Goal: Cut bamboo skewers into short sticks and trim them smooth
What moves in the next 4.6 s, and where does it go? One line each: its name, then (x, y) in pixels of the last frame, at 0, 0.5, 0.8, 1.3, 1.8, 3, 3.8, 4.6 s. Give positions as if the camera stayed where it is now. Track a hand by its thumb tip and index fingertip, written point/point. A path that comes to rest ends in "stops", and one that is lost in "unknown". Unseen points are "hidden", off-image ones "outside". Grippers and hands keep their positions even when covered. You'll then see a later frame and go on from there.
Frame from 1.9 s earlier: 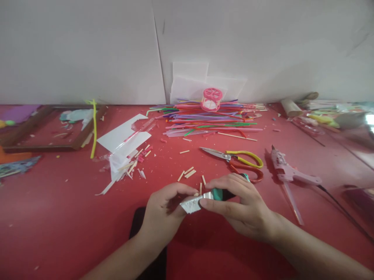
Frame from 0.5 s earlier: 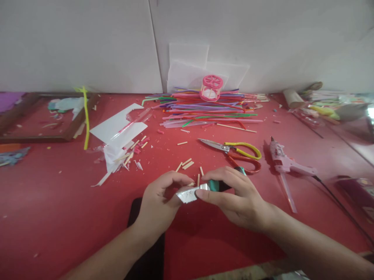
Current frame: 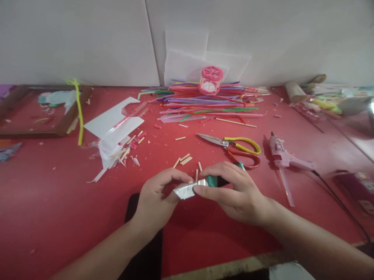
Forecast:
left hand: (184, 188)/(189, 184) (189, 188)/(192, 185) (188, 189)/(192, 186) (190, 187)/(192, 187) (189, 185)/(191, 192) (183, 187)/(194, 185) (189, 190)/(195, 196) (188, 186)/(194, 186)
right hand: (214, 187)/(195, 191) (214, 188)/(196, 193) (215, 189)/(197, 194) (217, 191)/(198, 195) (217, 190)/(198, 196) (216, 190)/(197, 193) (217, 184)/(200, 185) (216, 190)/(196, 192)

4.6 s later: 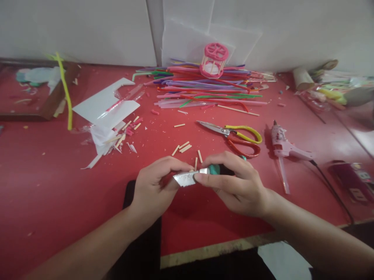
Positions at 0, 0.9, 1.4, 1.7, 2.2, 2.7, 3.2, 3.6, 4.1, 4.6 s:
green and black utility knife: (213, 170) (213, 169) (213, 168) (212, 169) (212, 169) (212, 169) (211, 170) (214, 166) (220, 166) (221, 164)
left hand: (186, 173)/(193, 173) (187, 174)/(196, 169) (188, 173)/(198, 170) (188, 173)/(199, 171) (187, 173)/(196, 171) (188, 174)/(197, 172) (189, 174)/(199, 173) (193, 174)/(198, 175) (192, 166)/(190, 160) (189, 164)/(178, 166)
right hand: (215, 178)/(195, 179) (211, 181)/(196, 178) (211, 181)/(197, 177) (210, 182)/(197, 178) (209, 182)/(195, 178) (208, 182)/(195, 178) (209, 183)/(195, 178) (211, 178)/(197, 177) (217, 170)/(209, 158) (217, 169)/(210, 155)

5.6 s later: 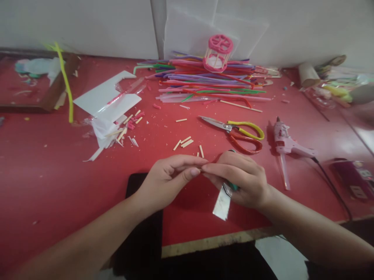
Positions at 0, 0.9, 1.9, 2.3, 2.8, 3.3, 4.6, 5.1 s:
green and black utility knife: (230, 185) (215, 169) (215, 163) (215, 165) (216, 167) (216, 166) stops
short bamboo stick: (199, 167) (193, 161) (195, 164) (195, 167) (195, 170) (196, 170) (196, 165) (197, 166)
left hand: (201, 170)/(208, 163) (194, 167)/(196, 163) (187, 169)/(199, 164) (188, 169)/(199, 167) (187, 172)/(200, 171) (185, 173)/(201, 170) (185, 171)/(198, 171) (188, 171)/(199, 171)

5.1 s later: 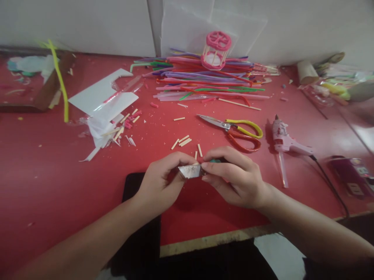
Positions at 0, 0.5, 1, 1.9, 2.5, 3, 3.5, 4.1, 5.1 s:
green and black utility knife: (214, 163) (214, 167) (232, 152) (215, 165) (214, 165) (231, 153) (216, 165) (216, 166) (216, 168)
right hand: (206, 176)/(203, 171) (205, 184)/(202, 179) (221, 157)/(220, 152) (207, 178)/(202, 174) (205, 179)/(202, 174) (221, 160)/(221, 157) (207, 177)/(204, 175) (208, 180)/(203, 176) (208, 182)/(203, 179)

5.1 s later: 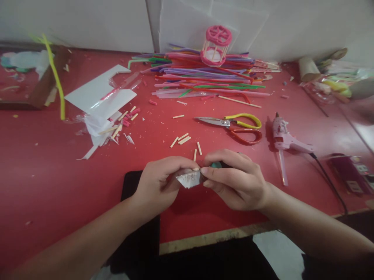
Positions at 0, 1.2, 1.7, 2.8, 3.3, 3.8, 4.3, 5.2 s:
short bamboo stick: (195, 170) (193, 167) (192, 162) (193, 165) (192, 164) stops
left hand: (183, 174)/(198, 174) (178, 175)/(197, 174) (180, 169)/(195, 161) (187, 168)/(199, 166) (188, 168)/(197, 168) (186, 166)/(198, 162) (186, 170)/(200, 165) (191, 170)/(198, 164)
right hand: (207, 181)/(203, 177) (206, 179)/(203, 175) (208, 176)/(203, 173) (205, 177)/(202, 175) (205, 174)/(201, 173) (207, 176)/(202, 173) (204, 178)/(201, 174) (204, 174)/(202, 169)

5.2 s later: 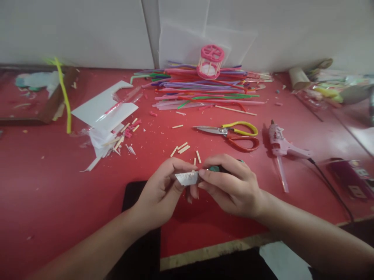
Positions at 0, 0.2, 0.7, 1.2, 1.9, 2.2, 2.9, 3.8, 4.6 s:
left hand: (190, 180)/(197, 174) (189, 179)/(196, 175) (190, 178)/(194, 176) (194, 177)/(194, 185) (180, 179)/(192, 173) (179, 179)/(194, 174) (183, 179)/(192, 174) (177, 181)/(192, 175) (182, 181)/(193, 177)
right hand: (204, 183)/(201, 178) (203, 182)/(201, 177) (202, 183)/(198, 177) (202, 176)/(200, 171) (203, 180)/(198, 175) (202, 181)/(198, 176) (201, 182)/(196, 179) (201, 182)/(196, 177) (201, 185)/(197, 180)

